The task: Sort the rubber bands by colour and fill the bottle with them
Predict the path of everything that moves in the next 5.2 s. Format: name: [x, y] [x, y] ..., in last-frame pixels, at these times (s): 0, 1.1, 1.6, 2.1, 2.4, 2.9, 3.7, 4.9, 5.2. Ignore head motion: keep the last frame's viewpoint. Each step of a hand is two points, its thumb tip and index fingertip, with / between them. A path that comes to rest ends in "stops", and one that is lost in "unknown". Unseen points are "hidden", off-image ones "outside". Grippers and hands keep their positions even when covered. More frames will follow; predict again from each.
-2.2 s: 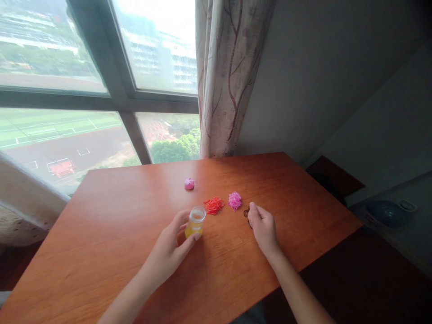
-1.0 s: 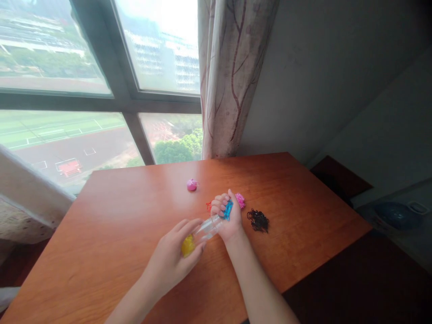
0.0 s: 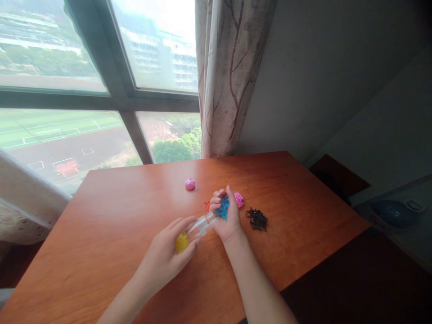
clear plastic bottle: [196, 231] [198, 231] [199, 230] [201, 228] [205, 229] [205, 232] [204, 232] [201, 227] [199, 227]
left hand: [195, 237]/[199, 224] [200, 236]/[202, 223] [202, 237]/[202, 221] [205, 233]/[205, 219] [210, 237]/[214, 220] [207, 236]/[211, 219] [204, 238]/[210, 219] [206, 234]/[204, 216] [204, 235]/[205, 217]
right hand: [225, 186]/[224, 194] [233, 185]/[228, 201] [227, 186]/[223, 198] [228, 186]/[223, 194] [231, 186]/[225, 192] [230, 186]/[226, 195] [233, 183]/[227, 195] [234, 187]/[228, 191] [229, 194]/[229, 185]

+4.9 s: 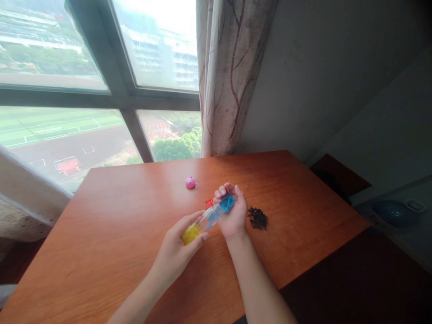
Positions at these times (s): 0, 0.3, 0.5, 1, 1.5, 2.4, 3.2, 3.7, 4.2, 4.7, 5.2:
bunch of blue rubber bands: [223, 207] [223, 208] [222, 210] [221, 211] [221, 215] [219, 215] [221, 217] [220, 219] [218, 220] [217, 218] [216, 213]
right hand: [235, 185]/[228, 189] [229, 193]/[230, 184] [226, 198]/[228, 189] [225, 198]/[227, 194] [235, 182]/[228, 188] [230, 187]/[228, 190] [242, 186]/[239, 191] [233, 185]/[233, 189] [227, 186]/[227, 191] [228, 185]/[225, 192] [225, 196]/[226, 185]

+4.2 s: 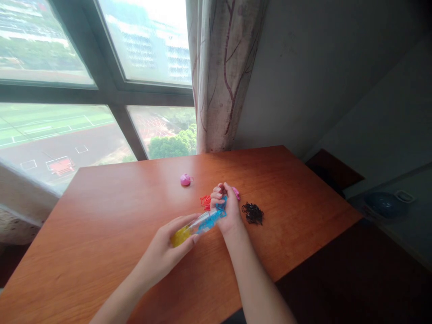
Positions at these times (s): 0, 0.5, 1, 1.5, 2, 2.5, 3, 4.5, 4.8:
bunch of blue rubber bands: [213, 217] [212, 215] [210, 210] [206, 212] [208, 211] [209, 212] [208, 214] [206, 213] [204, 214]
left hand: [198, 235]/[201, 218] [197, 231]/[200, 216] [197, 228]/[197, 212] stops
right hand: [222, 182]/[222, 187] [223, 181]/[220, 188] [220, 192]/[221, 181] [211, 203]/[215, 189] [216, 194]/[218, 188] [217, 198]/[223, 176] [215, 197]/[213, 187] [225, 184]/[216, 173] [219, 186]/[198, 181]

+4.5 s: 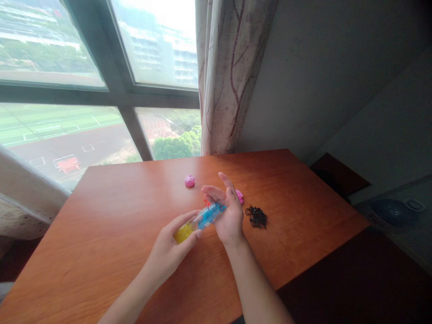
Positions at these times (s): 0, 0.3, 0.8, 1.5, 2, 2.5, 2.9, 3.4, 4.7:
bunch of blue rubber bands: [211, 215] [208, 216] [206, 214] [211, 216] [208, 219] [196, 226] [191, 221] stops
single blue rubber band: hidden hidden hidden hidden hidden [212, 224] [210, 221] [216, 208] hidden
right hand: [231, 187]/[221, 175] [224, 189]/[204, 183] [219, 195]/[203, 182] [238, 191]/[217, 175] [214, 185]/[195, 171] [219, 182]/[205, 169] [214, 223]/[213, 223] [218, 212]/[217, 216] [245, 216]/[237, 203]

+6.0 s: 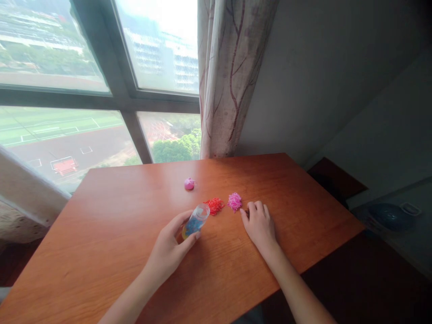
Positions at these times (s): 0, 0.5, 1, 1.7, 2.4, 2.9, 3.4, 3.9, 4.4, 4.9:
clear plastic bottle: [196, 221] [196, 222] [196, 222] [196, 222] [197, 223] [198, 224] [204, 234] [205, 236] [201, 234] [201, 235]
bunch of blue rubber bands: [194, 226] [193, 225] [194, 226] [193, 226] [194, 226] [195, 228] [199, 237] [197, 240] stops
bunch of black rubber bands: hidden hidden hidden [259, 210] [266, 224] [248, 218] [245, 214] [234, 211] stops
left hand: [198, 232]/[199, 214] [198, 232]/[198, 215] [199, 232]/[199, 214] [198, 233]/[198, 215] [199, 233]/[199, 215] [199, 233]/[200, 216] [205, 242]/[210, 226] [204, 244]/[212, 227] stops

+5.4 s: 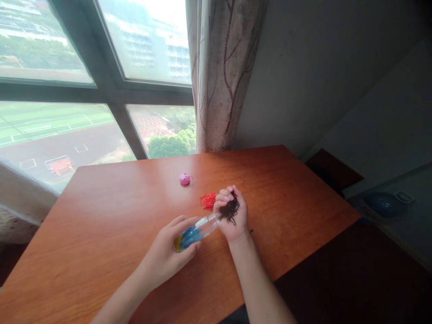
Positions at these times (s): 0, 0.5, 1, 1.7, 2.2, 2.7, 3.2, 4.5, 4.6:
bunch of black rubber bands: [229, 210] [230, 206] [231, 206] [227, 210] [225, 209] [230, 208] [224, 212] [217, 218] [218, 218]
left hand: [197, 241]/[205, 222] [198, 244]/[206, 226] [201, 243]/[208, 225] [205, 248]/[210, 228] [206, 248]/[210, 230] [206, 241]/[209, 224] [205, 244]/[209, 226] [203, 235]/[204, 222] [202, 235]/[204, 221]
right hand: [233, 188]/[233, 193] [230, 185]/[230, 191] [234, 185]/[233, 192] [219, 189]/[218, 196] [222, 184]/[219, 194] [233, 185]/[230, 193] [223, 188]/[221, 198] [216, 206]/[223, 197] [216, 207]/[222, 197]

